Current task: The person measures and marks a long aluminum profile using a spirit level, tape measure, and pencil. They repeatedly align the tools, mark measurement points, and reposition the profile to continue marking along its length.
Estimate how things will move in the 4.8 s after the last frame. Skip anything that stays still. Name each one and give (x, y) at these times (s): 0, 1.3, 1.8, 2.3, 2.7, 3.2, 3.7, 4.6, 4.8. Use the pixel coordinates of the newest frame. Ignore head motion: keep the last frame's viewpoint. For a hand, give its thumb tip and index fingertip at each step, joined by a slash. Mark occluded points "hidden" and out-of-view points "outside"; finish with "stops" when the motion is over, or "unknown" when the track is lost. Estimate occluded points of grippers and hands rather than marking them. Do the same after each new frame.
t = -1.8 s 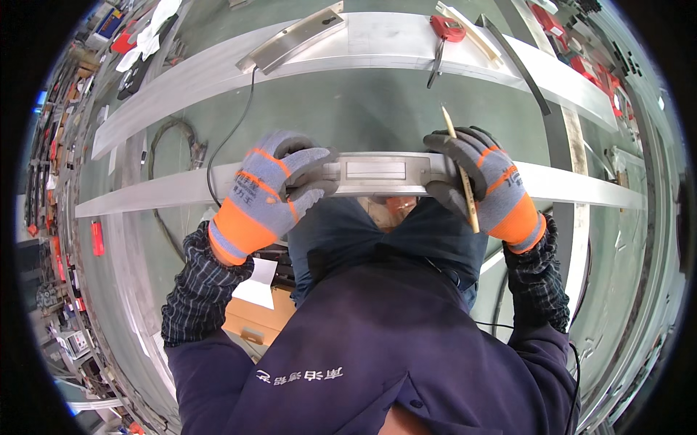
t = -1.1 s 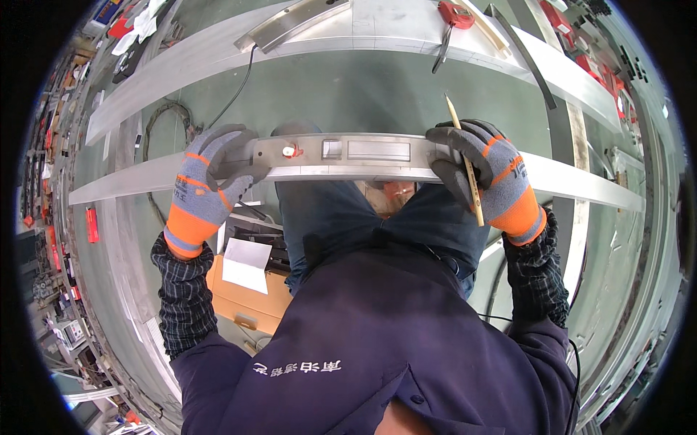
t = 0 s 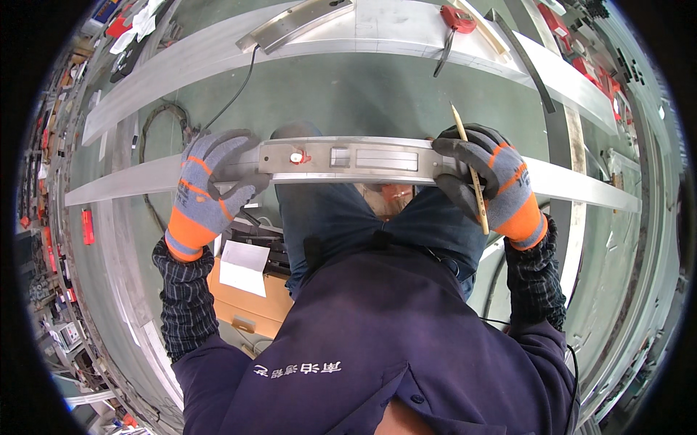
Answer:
steel lock faceplate with rectangular cutouts: (352, 158) (344, 159) stops

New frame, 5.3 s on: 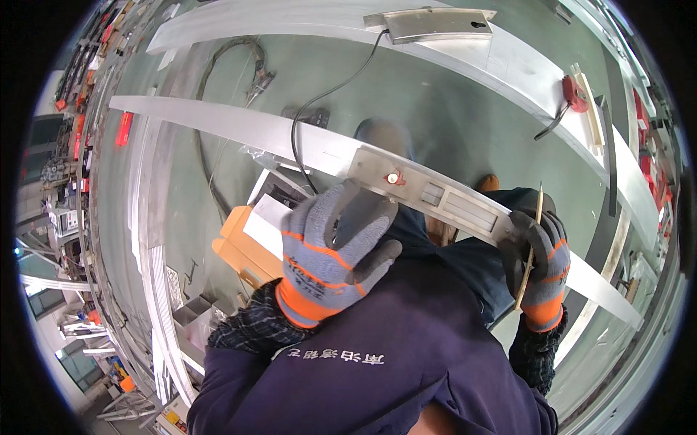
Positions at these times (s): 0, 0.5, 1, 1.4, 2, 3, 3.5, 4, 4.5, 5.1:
wooden pencil: (533, 248) (531, 248) (529, 249) (527, 246) (528, 246) (543, 248) (507, 267) (481, 238) (496, 219) (567, 228)
left hand: (385, 248)/(387, 208) (402, 246)/(405, 198) (401, 234)/(410, 189) (398, 232)/(408, 185) (399, 233)/(407, 191) (392, 235)/(407, 191) (394, 234)/(410, 189) (398, 235)/(412, 192) (397, 238)/(410, 192) (396, 232)/(412, 191)
right hand: (511, 244)/(520, 217) (509, 248)/(518, 218) (501, 245)/(516, 217) (499, 248)/(514, 219) (502, 246)/(515, 217) (512, 244)/(530, 212) (474, 248)/(479, 224) (450, 229)/(454, 205) (459, 220)/(452, 192) (530, 221)/(517, 207)

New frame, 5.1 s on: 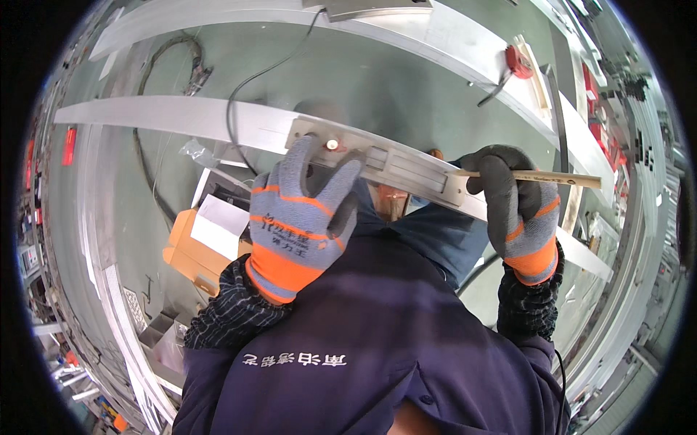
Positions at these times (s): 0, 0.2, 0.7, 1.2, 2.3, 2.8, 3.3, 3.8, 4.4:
steel lock faceplate with rectangular cutouts: (381, 161) (380, 160) (378, 160) (378, 159) (372, 159) (377, 156) (420, 106) (452, 99) (444, 28)
wooden pencil: (525, 176) (522, 182) (509, 175) (499, 170) (472, 197) (487, 187) (538, 177) (552, 176) (542, 191)
left hand: (344, 205)/(355, 160) (341, 202)/(353, 159) (335, 203)/(350, 159) (337, 203)/(352, 158) (333, 196)/(343, 159) (289, 169)/(280, 102) (326, 111)/(346, 37) (368, 70)/(405, 32) (406, 33)/(387, 8)
right hand: (484, 174)/(469, 162) (481, 188)/(468, 174) (464, 196)/(455, 176) (460, 191)/(448, 170) (454, 198)/(461, 163) (459, 178)/(467, 155) (505, 163)/(511, 143) (533, 155)/(534, 139) (535, 173)/(538, 157)

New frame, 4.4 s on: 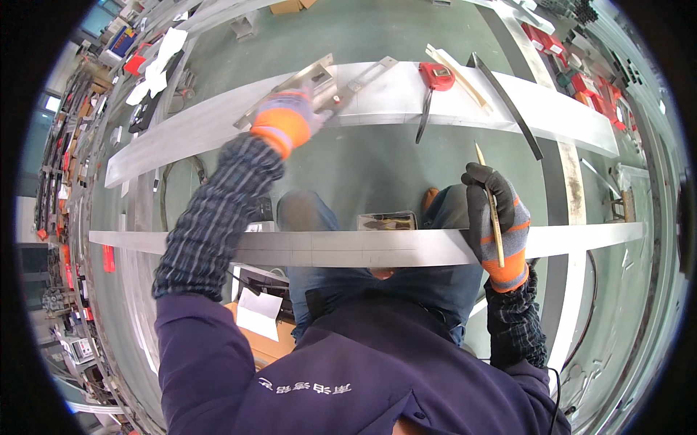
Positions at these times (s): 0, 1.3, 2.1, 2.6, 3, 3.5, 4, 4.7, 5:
left hand: (324, 112)/(302, 95) (272, 172)/(270, 164) (273, 172)/(268, 164) (274, 169)/(269, 161) (276, 167)/(269, 158) (277, 168)/(270, 156) (278, 168)/(275, 156) (278, 170)/(271, 163) (275, 168)/(270, 160)

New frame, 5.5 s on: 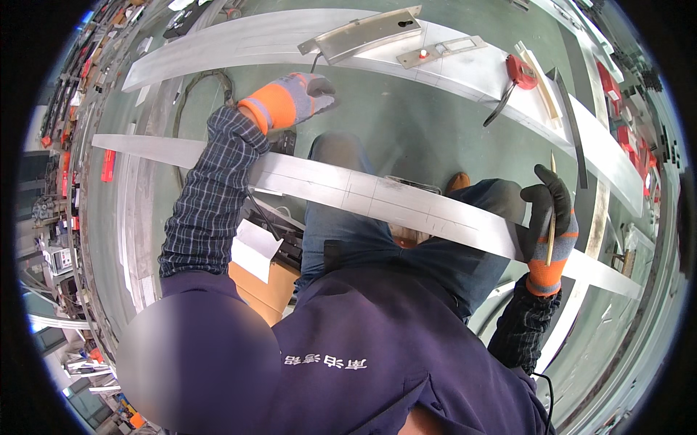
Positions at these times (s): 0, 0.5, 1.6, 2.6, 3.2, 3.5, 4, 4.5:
wooden pencil: (552, 209) (552, 209) (553, 208) (551, 210) (551, 210) (548, 209) (548, 210) (595, 228)
right hand: (537, 194)/(538, 172) (537, 194)/(538, 173) (542, 193)/(540, 170) (535, 196)/(537, 172) (538, 193)/(538, 172) (538, 191)/(536, 171) (535, 192)/(534, 172) (575, 183)/(576, 160)

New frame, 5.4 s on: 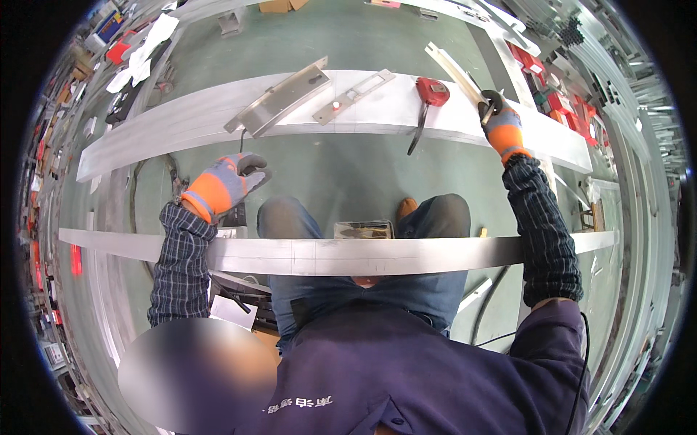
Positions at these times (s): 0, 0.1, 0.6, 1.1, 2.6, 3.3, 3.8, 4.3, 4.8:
wooden pencil: (491, 108) (492, 106) (458, 175) (401, 201) (383, 120) (387, 138) (414, 129) (418, 113) (415, 115)
short white profile piece: (456, 75) (442, 65) (365, 148) (273, 165) (309, 138) (314, 137) (285, 133) (307, 152) (303, 154)
red tape measure: (432, 91) (432, 91) (432, 91) (432, 91) (352, 138) (360, 142) (402, 124) (405, 103) (404, 106)
left hand: (265, 173)/(262, 165) (262, 167)/(259, 156) (288, 169)/(274, 124) (240, 171)/(261, 146) (326, 133)/(334, 117) (345, 160)/(339, 127) (305, 133)/(306, 109) (328, 144)/(332, 129) (333, 137)/(334, 129)
right hand: (481, 104)/(484, 95) (474, 102)/(478, 89) (432, 185)/(426, 157) (385, 231)/(371, 184) (355, 161)/(351, 93) (359, 158)/(354, 119) (403, 140)/(392, 119) (403, 113)/(401, 95) (398, 117)/(401, 96)

